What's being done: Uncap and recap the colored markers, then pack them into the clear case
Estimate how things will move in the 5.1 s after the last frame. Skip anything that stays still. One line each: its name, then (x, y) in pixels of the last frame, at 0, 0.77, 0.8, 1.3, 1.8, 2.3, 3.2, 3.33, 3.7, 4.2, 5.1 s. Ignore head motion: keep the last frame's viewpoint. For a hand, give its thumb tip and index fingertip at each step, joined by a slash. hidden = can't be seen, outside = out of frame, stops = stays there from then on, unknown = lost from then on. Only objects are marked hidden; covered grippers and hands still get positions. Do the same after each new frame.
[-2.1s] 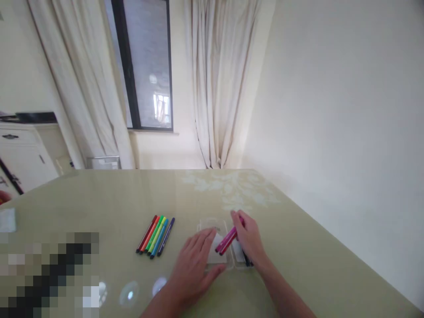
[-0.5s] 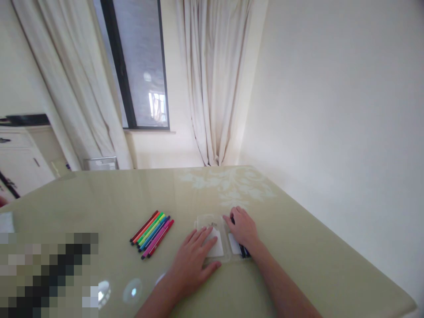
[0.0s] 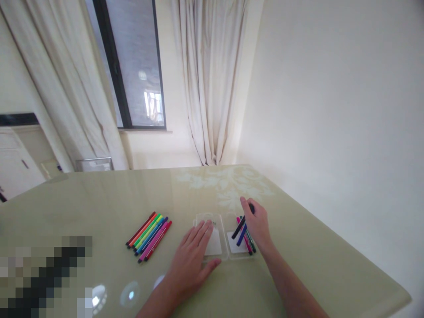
clear plastic case: (224, 236) (224, 236) (224, 236) (224, 236) (224, 236) (224, 236) (226, 234) (239, 230) (256, 224) stops
dark green marker: (251, 240) (251, 240) (251, 240) (251, 240) (251, 240) (256, 232) (178, 235) (178, 236) (171, 233) (173, 239) (176, 234)
magenta marker: (246, 240) (246, 240) (246, 240) (246, 240) (247, 243) (250, 227) (176, 232) hidden hidden hidden hidden
navy blue marker: (243, 231) (169, 230) (169, 230) (158, 242) stops
black marker: (240, 226) (190, 235) (187, 236) (154, 242) stops
left hand: (217, 261)/(215, 227) (167, 237)/(165, 231) (166, 236)/(165, 231) (210, 254)/(208, 232) (213, 261)/(212, 238) (214, 261)/(212, 235) (178, 234)/(174, 226) (181, 233)/(175, 221) (172, 232)/(162, 217) (176, 232)/(174, 231) (184, 231)/(184, 227)
right hand: (240, 199)/(246, 214) (236, 209)/(238, 219) (235, 210)/(237, 220) (231, 212)/(236, 220) (231, 209)/(237, 218) (242, 200)/(253, 214) (225, 227)/(218, 220) (236, 222)/(229, 215) (252, 217)/(247, 210) (197, 224)/(193, 220) (215, 210)/(210, 210)

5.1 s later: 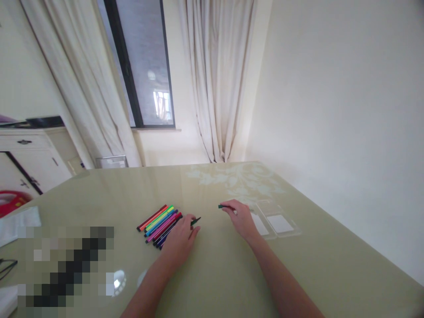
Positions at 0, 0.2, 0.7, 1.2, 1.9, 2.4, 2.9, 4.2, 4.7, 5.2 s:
dark green marker: (188, 227) (196, 233) (200, 245) (201, 251) stops
magenta marker: hidden hidden hidden (179, 218) (202, 227) (193, 231) (198, 244) stops
navy blue marker: (173, 233) (173, 233) (173, 233) (173, 233) (173, 233) (173, 233) (173, 233) (195, 224) (185, 223) (195, 240)
magenta marker cap: hidden hidden hidden hidden (213, 225) (232, 207) (226, 207) stops
navy blue marker cap: hidden hidden hidden hidden hidden hidden hidden (206, 221) (228, 203) (219, 215)
left hand: (195, 225)/(196, 221) (200, 234)/(203, 233) (205, 244)/(206, 243) (191, 226)/(189, 228) (206, 228)/(209, 229) (197, 230)/(199, 230) (205, 244)/(203, 242) (198, 224)/(201, 225) (196, 223)/(193, 223) (201, 236)/(201, 239)
right hand: (225, 206)/(220, 205) (224, 209)/(219, 208) (222, 206)/(217, 205) (226, 216)/(219, 211) (208, 230)/(204, 226) (232, 207)/(229, 207) (229, 207)/(225, 209) (208, 222)/(204, 221) (228, 204)/(225, 203) (221, 215)/(218, 218)

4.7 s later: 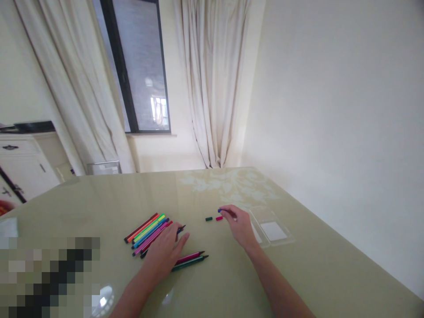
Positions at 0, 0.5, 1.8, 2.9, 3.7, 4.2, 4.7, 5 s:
navy blue marker: (175, 233) (185, 252) (182, 257) stops
black marker: (157, 241) (157, 241) (171, 235) (170, 257) stops
red marker: (155, 239) (155, 239) hidden (165, 235) (169, 235) (184, 234) (174, 241) (175, 248)
navy blue marker cap: (221, 210) (212, 224) stops
black marker cap: hidden hidden (224, 216) (215, 222) (218, 221) hidden hidden hidden
red marker cap: hidden hidden hidden hidden hidden (201, 229) (213, 224) (212, 224)
left hand: (187, 233)/(184, 233) (192, 247)/(192, 250) (180, 233)/(183, 231) (167, 232)/(167, 231) (171, 233)/(171, 235) (190, 232)/(193, 233) (183, 236)/(183, 241) (192, 265)/(188, 244)
right hand: (220, 211)/(218, 211) (214, 223)/(211, 226) (224, 216)/(219, 216) (215, 225)/(212, 224) (221, 219)/(215, 219) (198, 230)/(194, 229) (213, 224)/(209, 227) (213, 224)/(210, 227)

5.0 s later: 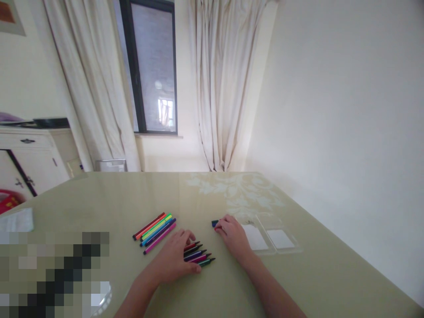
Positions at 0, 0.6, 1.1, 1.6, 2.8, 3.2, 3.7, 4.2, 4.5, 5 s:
pink marker: (160, 238) (170, 236) (193, 237) (179, 249) (176, 251) stops
indigo marker: (160, 233) (160, 233) (160, 233) (160, 233) (179, 228) (174, 238) (173, 245) stops
light blue marker: (156, 232) (156, 232) (156, 232) (156, 232) (156, 232) (156, 232) (156, 232) (163, 227) (166, 231) (199, 237)
pink marker cap: hidden hidden (217, 228) (227, 228) stops
indigo marker cap: hidden hidden hidden hidden (230, 216) (224, 229) (218, 232) (218, 229) stops
left hand: (199, 267)/(194, 246) (170, 234)/(168, 236) (194, 233)/(194, 238) (185, 240)/(182, 245) (179, 225)/(181, 227) (175, 235)/(175, 235) (158, 229)/(157, 227) (158, 230)/(157, 229) (160, 231)/(160, 232) (202, 236)/(204, 238)
right hand: (219, 227)/(216, 230) (221, 223)/(216, 224) (219, 221)/(215, 225) (227, 227)/(226, 229) (228, 216)/(225, 214) (227, 230)/(224, 231) (220, 230)/(218, 230) (218, 227)/(212, 223) (225, 220)/(221, 214) (209, 231)/(204, 233)

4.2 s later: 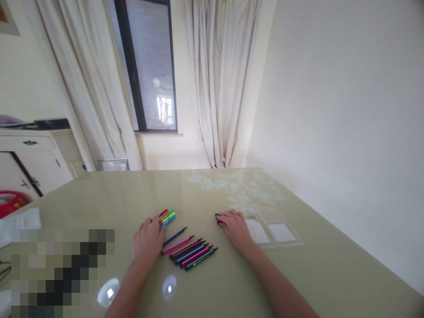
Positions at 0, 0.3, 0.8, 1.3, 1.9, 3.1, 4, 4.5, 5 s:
light blue marker: (166, 223) (168, 227) (205, 231) (173, 232) (173, 243) stops
yellow marker: (166, 218) (166, 218) (166, 218) (166, 218) (164, 220) hidden (171, 239) stops
bright green marker: (166, 216) (166, 216) (166, 216) (166, 216) (166, 216) (166, 216) (169, 219) (204, 229) (171, 230)
light blue marker cap: hidden hidden (210, 230) (230, 223) (228, 223) hidden hidden hidden (228, 223)
bright green marker cap: hidden hidden hidden hidden hidden hidden hidden (209, 230) (231, 225)
left hand: (162, 226)/(161, 225) (163, 228)/(163, 228) (204, 231)/(206, 233) (173, 229)/(172, 231) (162, 224)/(163, 223) unknown
right hand: (220, 222)/(214, 219) (227, 215)/(223, 210) (211, 226)/(206, 228) (230, 225)/(226, 226) (230, 223)/(225, 224) (227, 223)/(224, 222) (224, 225)/(221, 226) (215, 224)/(210, 225) (232, 227)/(228, 226)

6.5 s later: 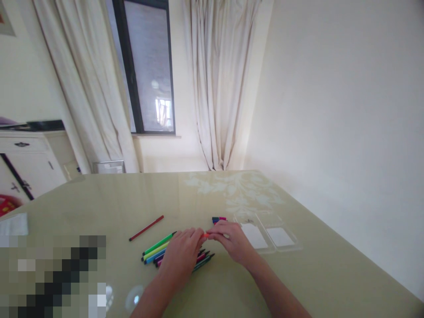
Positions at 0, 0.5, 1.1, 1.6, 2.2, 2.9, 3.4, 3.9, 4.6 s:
orange marker: (197, 238) (160, 234) (156, 244) stops
brown marker: (146, 228) (146, 228) (147, 230) (200, 230) (166, 224) (166, 237) (161, 244) (157, 251) (151, 252)
orange marker cap: (207, 235) (224, 229) (220, 235) stops
brown marker cap: hidden hidden hidden (215, 228) (234, 219) (230, 230) (227, 233) stops
left hand: (200, 234)/(200, 240) (162, 231)/(159, 235) (145, 228)/(144, 231) (194, 233)/(198, 232) (169, 225)/(162, 231) (167, 235)/(159, 238) (161, 235)/(157, 239) (157, 241)/(158, 240) (151, 235)/(150, 241)
right hand: (212, 229)/(208, 234) (222, 229)/(218, 231) (219, 238)/(217, 236) (212, 229)/(209, 224) (233, 219)/(230, 221) (230, 234)/(228, 235) (227, 229)/(228, 231) stops

